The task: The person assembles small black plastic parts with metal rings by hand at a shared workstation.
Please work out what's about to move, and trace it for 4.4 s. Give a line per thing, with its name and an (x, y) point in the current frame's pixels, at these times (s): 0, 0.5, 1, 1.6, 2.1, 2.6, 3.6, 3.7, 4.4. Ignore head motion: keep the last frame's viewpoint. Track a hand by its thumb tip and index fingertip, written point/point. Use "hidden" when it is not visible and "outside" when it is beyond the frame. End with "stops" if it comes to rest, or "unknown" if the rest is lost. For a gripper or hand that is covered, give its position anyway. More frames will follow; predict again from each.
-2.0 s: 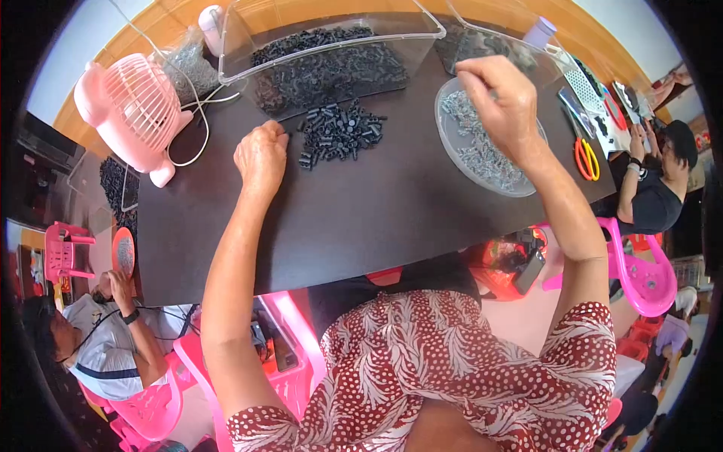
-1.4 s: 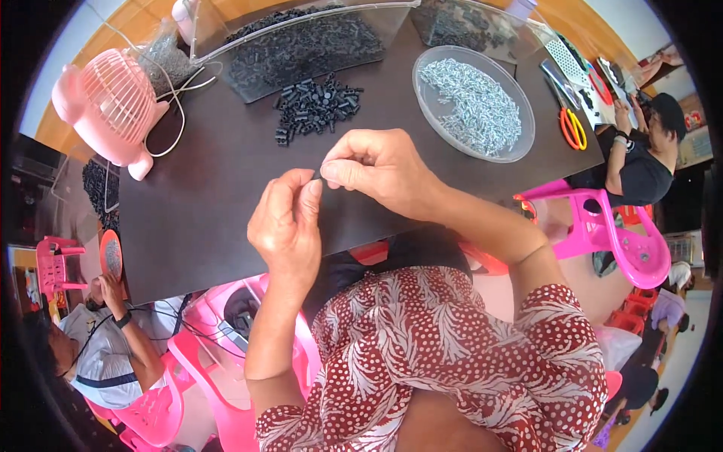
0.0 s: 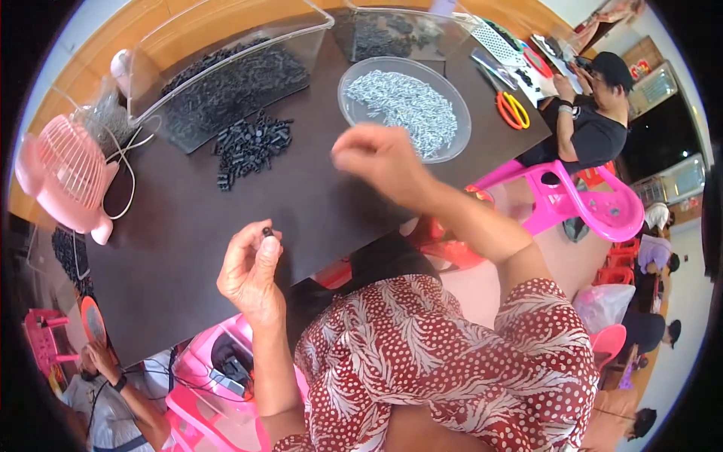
small black plastic barrel: (268, 232) (284, 233) (280, 227) (280, 232) (278, 233) (275, 234) stops
right hand: (342, 159)/(339, 156) (353, 102)/(356, 101) (354, 108)/(356, 105) (287, 224)/(284, 221) (303, 246)/(279, 231) (297, 148)/(296, 141) (294, 177)/(300, 169) (295, 177)/(300, 169) (299, 181)/(289, 175)

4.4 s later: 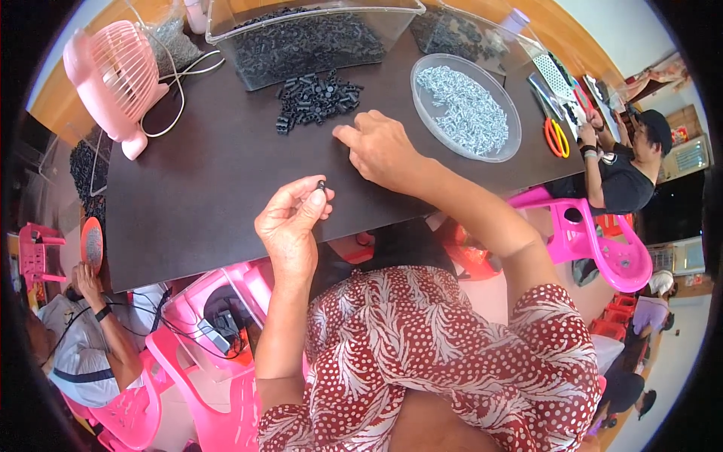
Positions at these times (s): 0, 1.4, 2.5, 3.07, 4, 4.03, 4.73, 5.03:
small black plastic barrel: (322, 185) (331, 189) (330, 197) (325, 194) (329, 198) (330, 198) (322, 195) (323, 198)
left hand: (321, 190)/(317, 178) (327, 195)/(323, 182) (320, 191)/(328, 189) (311, 192)/(318, 190) (323, 198)/(324, 188) (323, 198)/(324, 188) (315, 195)/(317, 189) (314, 195)/(318, 189)
right hand: (357, 145)/(349, 137) (334, 175)/(333, 173) (332, 182)/(333, 176) (326, 210)/(326, 178) (330, 185)/(331, 180) (330, 185)/(331, 180) (331, 209)/(323, 179) (332, 205)/(324, 181)

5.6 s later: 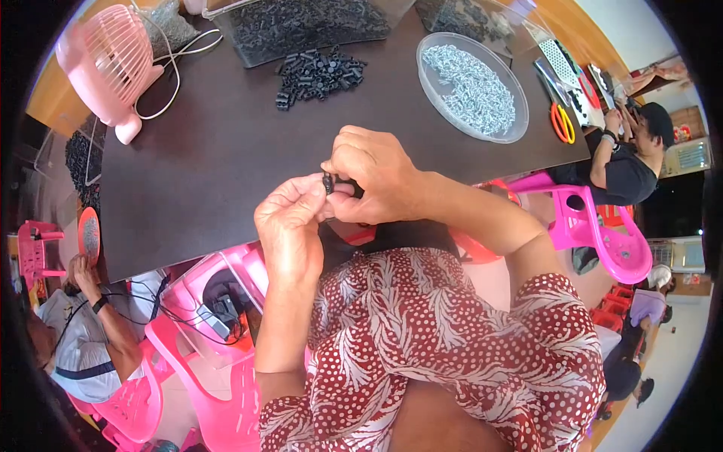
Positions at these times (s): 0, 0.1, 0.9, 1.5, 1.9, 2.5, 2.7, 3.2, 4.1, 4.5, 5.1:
small black plastic barrel: (329, 185) (329, 185) (328, 180) (326, 187) (331, 176) outside outside hidden hidden hidden hidden
small black plastic plunger: (328, 177) (328, 177) (327, 170) (324, 182) (329, 170) outside outside hidden hidden hidden hidden
small black plastic plunger: hidden hidden hidden hidden hidden hidden hidden (286, 118) (337, 147) (332, 153) hidden
left hand: (317, 184)/(325, 178) (318, 181)/(327, 178) (311, 177)/(329, 177) (315, 187)/(318, 179) (320, 177)/(334, 175) (260, 119)/(272, 103) (264, 125)/(276, 105) (281, 126)/(281, 112) (336, 147)/(336, 142) (327, 153)/(326, 141) (267, 116)/(276, 125)
right hand: (338, 187)/(336, 169) (338, 187)/(337, 168) (335, 184)/(330, 160) (334, 188)/(329, 175) (344, 177)/(331, 151) outside outside outside (444, 76)/(441, 74) (444, 73)/(441, 72) (435, 72)/(441, 72)

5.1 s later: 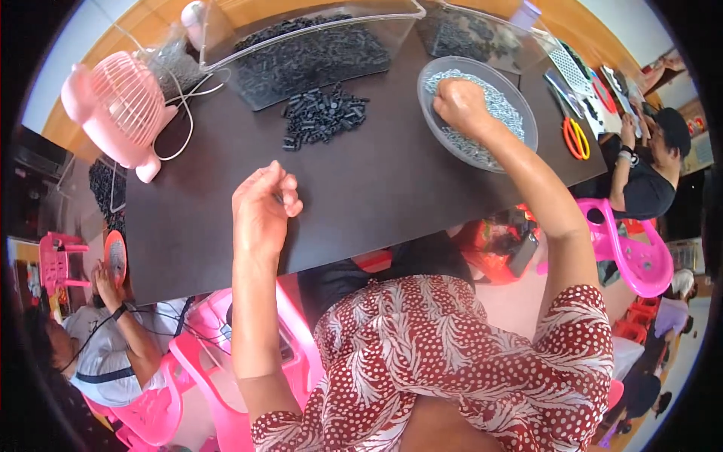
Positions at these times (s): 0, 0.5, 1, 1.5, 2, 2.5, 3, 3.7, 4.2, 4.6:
small black plastic plunger: hidden hidden (307, 159) (307, 159) (307, 159) (307, 159) (307, 159) (317, 178) (320, 190) (323, 199)
small black plastic barrel: hidden hidden hidden (285, 157) (310, 197) (320, 208) (305, 207) (305, 211) (316, 210) (325, 210)
small silver metal spring: hidden hidden hidden (370, 155) (329, 184) hidden hidden hidden hidden hidden
left hand: (271, 163)/(282, 170) (297, 163)/(310, 139) (274, 160)/(279, 141) (284, 158)/(281, 148) (306, 200)/(305, 188) (318, 213)/(315, 198) (298, 211)/(301, 201) (296, 213)/(303, 203) (307, 213)/(315, 205) (314, 213)/(322, 205)
right hand: (439, 98)/(445, 98) (432, 103)/(437, 103) (433, 110)/(440, 109) (380, 157)/(382, 150) (340, 186)/(336, 177) (335, 203)/(327, 198) (327, 180)/(312, 171) (325, 183)/(316, 170) (330, 190)/(322, 180) (331, 194)/(324, 188)

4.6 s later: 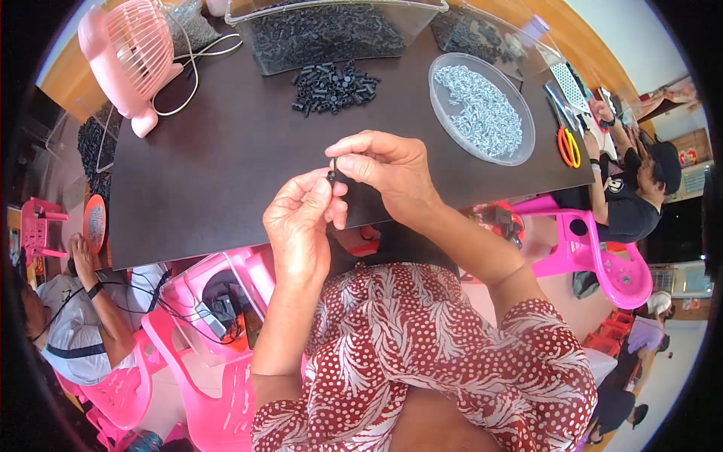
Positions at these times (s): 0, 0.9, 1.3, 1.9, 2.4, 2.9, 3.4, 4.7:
small black plastic plunger: (334, 164) (337, 176) (340, 187) (335, 184) (337, 189) (341, 199) (354, 178) hidden
small black plastic barrel: (332, 177) (340, 188) (341, 198) (336, 194) (337, 199) (342, 208) (353, 186) hidden
left hand: (321, 179)/(329, 172) (324, 182)/(336, 182) (328, 185)/(335, 187) (323, 181)/(331, 181) (323, 194)/(346, 195) (326, 201)/(338, 199) (337, 183)/(349, 183) (293, 132)/(293, 133)
right hand: (343, 160)/(337, 154) (345, 174)/(340, 167) (351, 183)/(340, 176) (338, 207)/(335, 170) (344, 201)/(337, 175) (343, 207)/(339, 184) (360, 190)/(355, 164) (452, 95)/(448, 91)

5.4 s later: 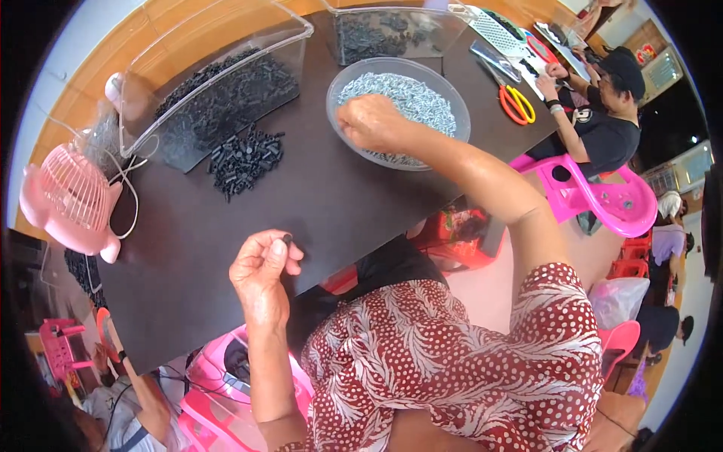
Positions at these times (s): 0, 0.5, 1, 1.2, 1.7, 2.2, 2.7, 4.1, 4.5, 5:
small black plastic barrel: (287, 238) (273, 234) (272, 244) (274, 241) (282, 244) (282, 243) hidden (249, 246) (254, 246) (262, 246)
small black plastic plunger: hidden hidden hidden hidden hidden hidden hidden (256, 228) (250, 241) (255, 243)
left hand: (282, 240)/(284, 235) (266, 235)/(274, 221) (262, 241)/(267, 232) (262, 241)/(267, 233) (271, 251)/(270, 239) (271, 252)/(271, 242) (261, 252)/(262, 241) (245, 253)/(246, 238) (251, 252)/(250, 239) (257, 251)/(253, 241)
right hand: (351, 128)/(352, 126) (361, 122)/(357, 119) (361, 121)/(361, 115) (355, 123)/(353, 119) (290, 232)/(279, 226) (292, 249)/(273, 242) (283, 254)/(257, 244) (262, 222)/(254, 220) (256, 236)/(248, 230) (259, 236)/(257, 227)

